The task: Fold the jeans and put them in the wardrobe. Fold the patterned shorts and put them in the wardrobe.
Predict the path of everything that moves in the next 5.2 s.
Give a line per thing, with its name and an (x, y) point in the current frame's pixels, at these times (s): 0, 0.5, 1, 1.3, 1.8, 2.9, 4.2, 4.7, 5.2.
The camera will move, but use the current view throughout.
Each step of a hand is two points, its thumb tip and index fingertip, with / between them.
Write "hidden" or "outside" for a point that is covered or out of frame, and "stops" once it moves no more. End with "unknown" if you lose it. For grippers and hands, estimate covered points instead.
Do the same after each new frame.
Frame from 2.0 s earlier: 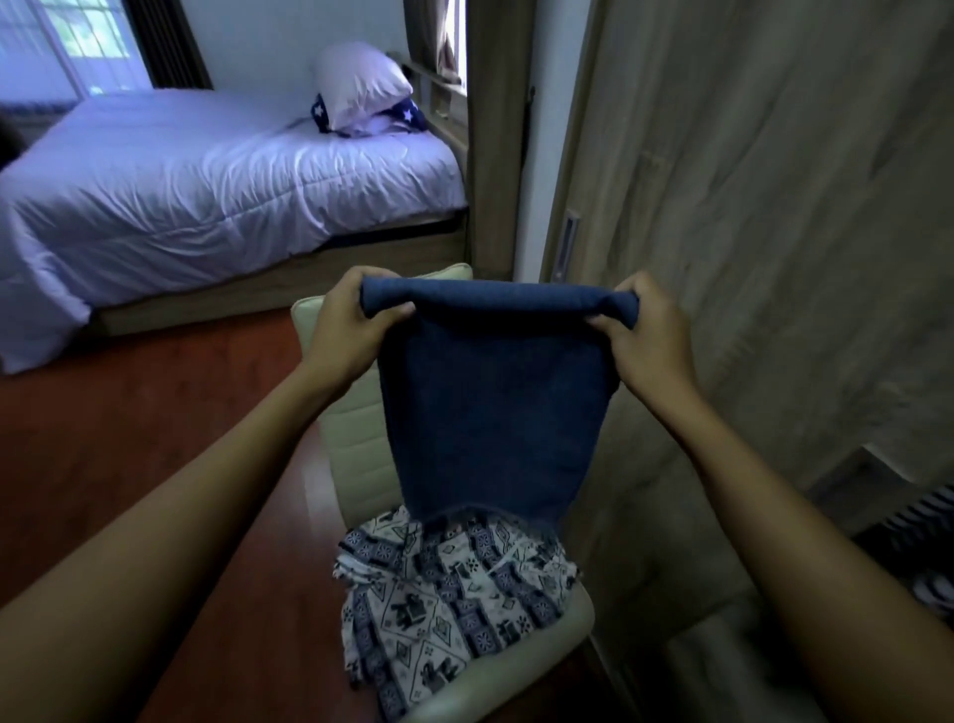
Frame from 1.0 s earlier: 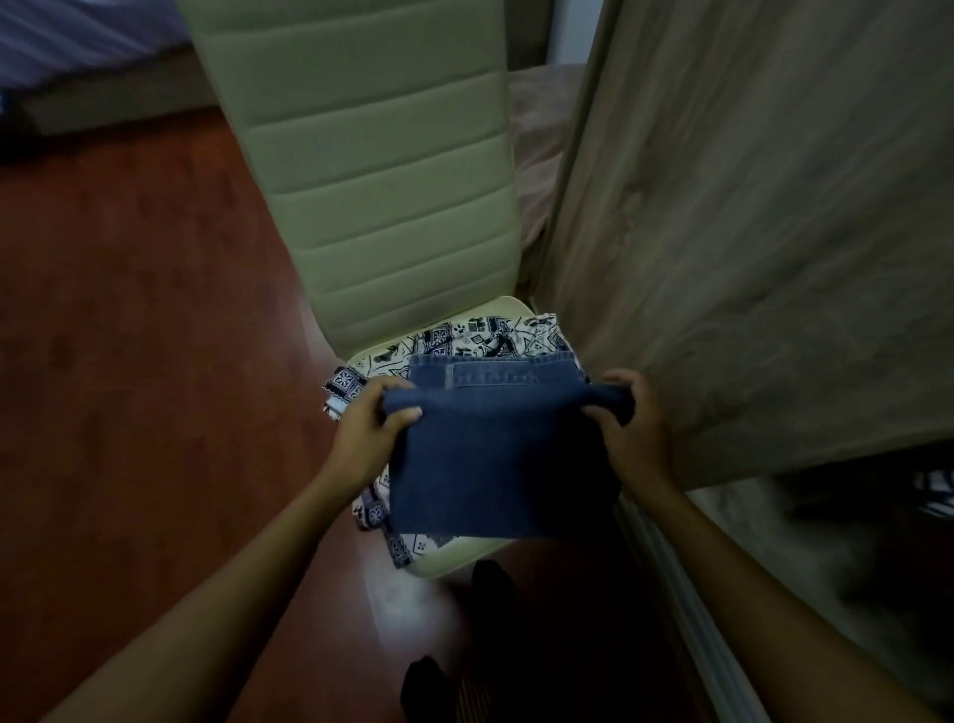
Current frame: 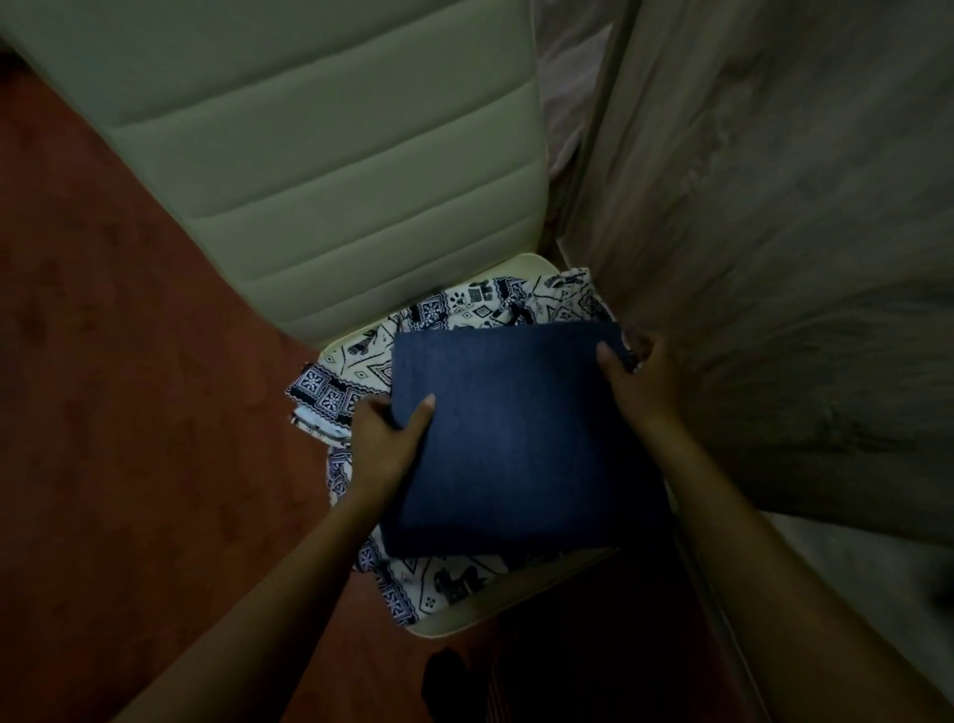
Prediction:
blue jeans: (517, 440) (515, 438) (520, 414) (529, 400) (721, 677) (834, 557) (807, 529) (826, 554) (826, 554)
left hand: (437, 396)/(409, 408) (449, 429)/(433, 440) (461, 392)/(445, 387) (465, 355)/(447, 342) (675, 629)/(643, 511) (824, 503)/(824, 471) (802, 514)/(820, 489) (803, 550)/(804, 539) (876, 644)/(857, 661)
right hand: (597, 341)/(630, 334) (584, 406)/(629, 416) (590, 397)/(601, 395) (616, 390)/(624, 386) outside/(859, 710) (857, 612)/(881, 598) (814, 550)/(866, 552) (833, 599)/(832, 586) (881, 656)/(841, 635)

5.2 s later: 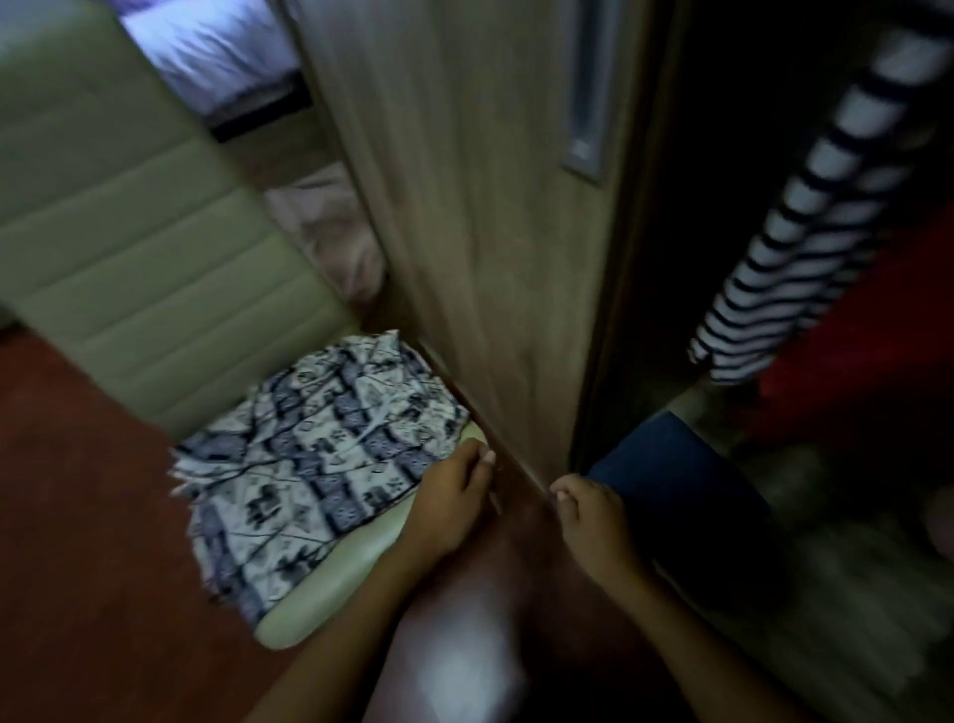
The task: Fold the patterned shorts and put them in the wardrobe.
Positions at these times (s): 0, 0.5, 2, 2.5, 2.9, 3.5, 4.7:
elephant-patterned shorts: (316, 462) (316, 462) (299, 372) (260, 306) (250, 311) (252, 326) (147, 182)
left hand: (492, 453)/(493, 473) (325, 387)/(332, 389) (217, 241)/(181, 232) (196, 228)/(204, 207) (207, 262)/(207, 212) (162, 249)/(161, 199) (20, 186)/outside
right hand: (563, 490)/(549, 493) (425, 412)/(428, 396) (362, 276)/(372, 268) (234, 144)/(222, 194) (223, 116)/(194, 196) (219, 172)/(240, 156) (101, 191)/(77, 104)

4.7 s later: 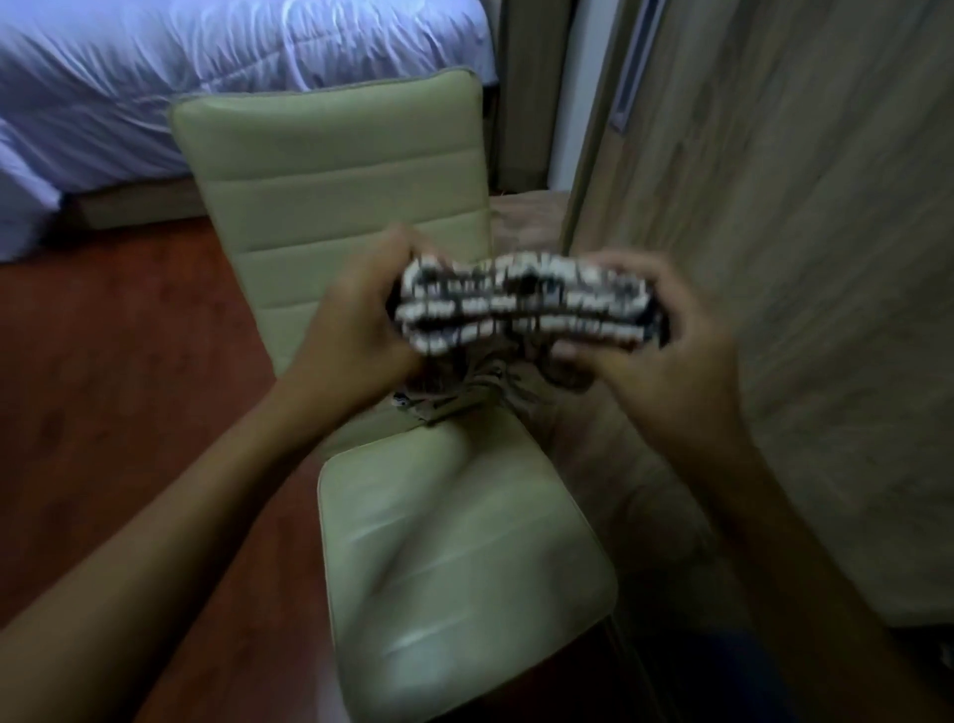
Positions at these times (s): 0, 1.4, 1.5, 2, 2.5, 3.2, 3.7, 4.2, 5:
elephant-patterned shorts: (519, 321) (487, 533) (488, 535) (482, 546) (483, 517) (485, 515) (482, 521) (604, 678) outside
left hand: (465, 342)/(446, 312) (409, 642)/(444, 563) (406, 637)/(443, 563) (407, 541)/(400, 517) (422, 477)/(400, 477) (433, 470)/(400, 509) (454, 485)/(432, 484) (568, 636)/(557, 608) (798, 692)/(798, 689)
right hand: (547, 381)/(582, 306) (557, 668)/(522, 597) (548, 646)/(517, 587) (546, 541)/(541, 538) (537, 476)/(561, 465) (532, 502)/(574, 512) (507, 522)/(542, 520) outside/(664, 718) outside

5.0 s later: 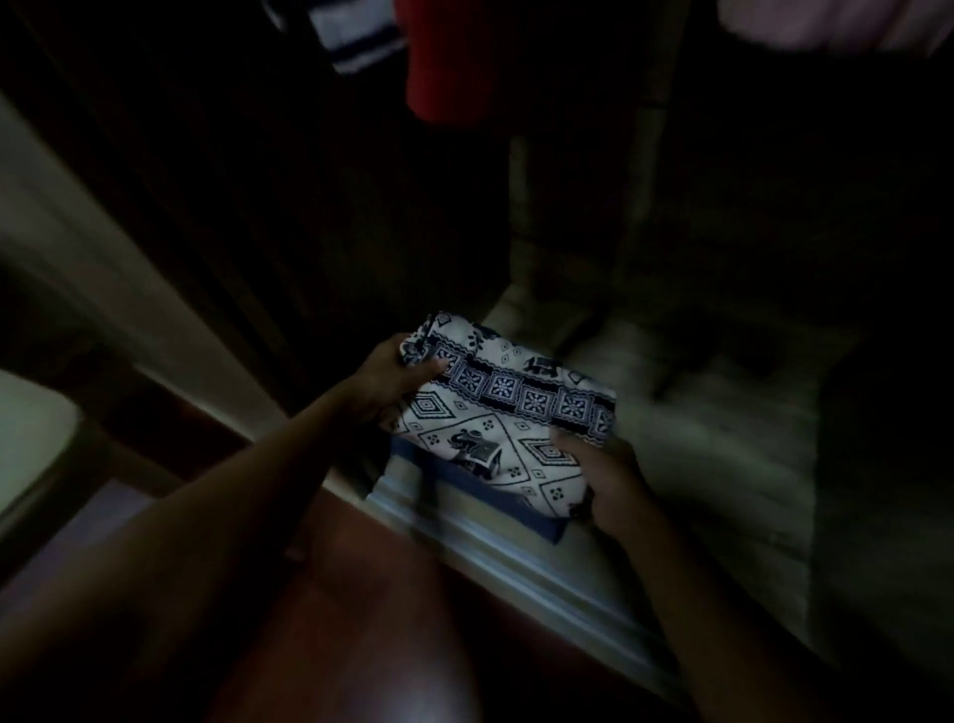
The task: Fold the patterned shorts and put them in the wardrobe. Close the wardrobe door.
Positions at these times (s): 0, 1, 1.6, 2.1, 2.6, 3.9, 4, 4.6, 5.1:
elephant-patterned shorts: (502, 414) (500, 414) (509, 415) (448, 377) (448, 377) (448, 377) (448, 377) hidden hidden
wooden sliding wardrobe door: (89, 276) (89, 276) (89, 276) (89, 276) (89, 276) outside outside outside outside
left hand: (448, 362)/(447, 359) (471, 387)/(468, 356) (460, 386)/(461, 370) (303, 261)/(337, 278) unknown
right hand: (542, 433)/(554, 422) (519, 413)/(549, 381) (541, 425)/(555, 416) (474, 377)/(494, 408) unknown

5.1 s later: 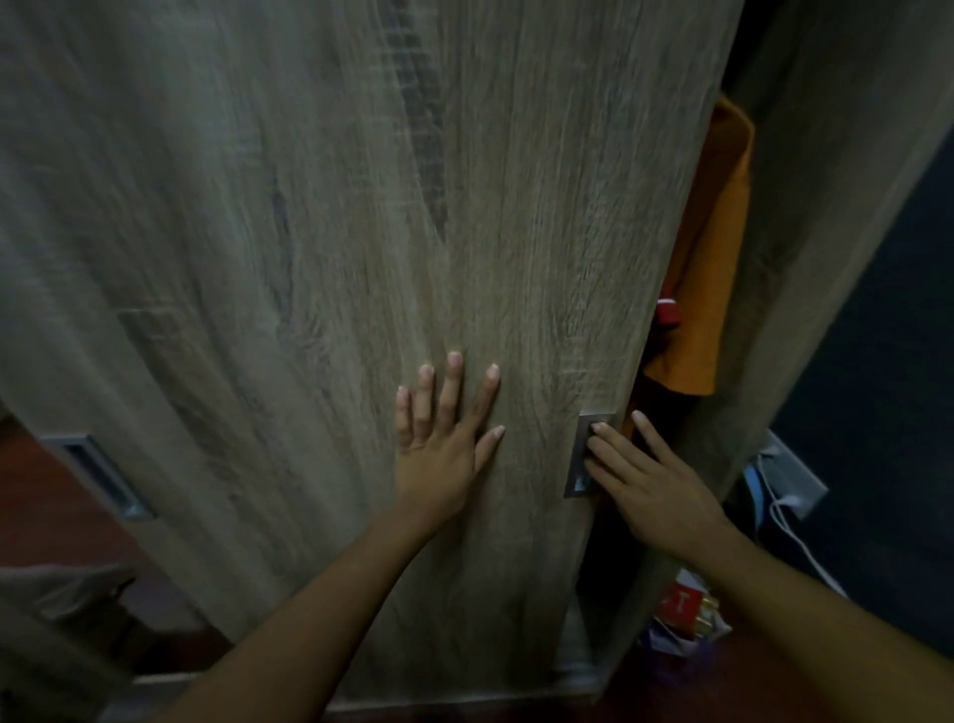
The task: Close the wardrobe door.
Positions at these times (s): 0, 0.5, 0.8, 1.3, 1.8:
wooden sliding wardrobe door: (373, 321) (420, 316) stops
orange shirt: (707, 268) (707, 268) (753, 341) hidden hidden
left hand: (497, 425)/(481, 369) (571, 423)/(562, 367) (578, 422)/(567, 365) stops
right hand: (630, 503)/(598, 458) (681, 472)/(669, 441) (680, 387)/(724, 354) (665, 395)/(678, 360) (682, 483)/(671, 464)

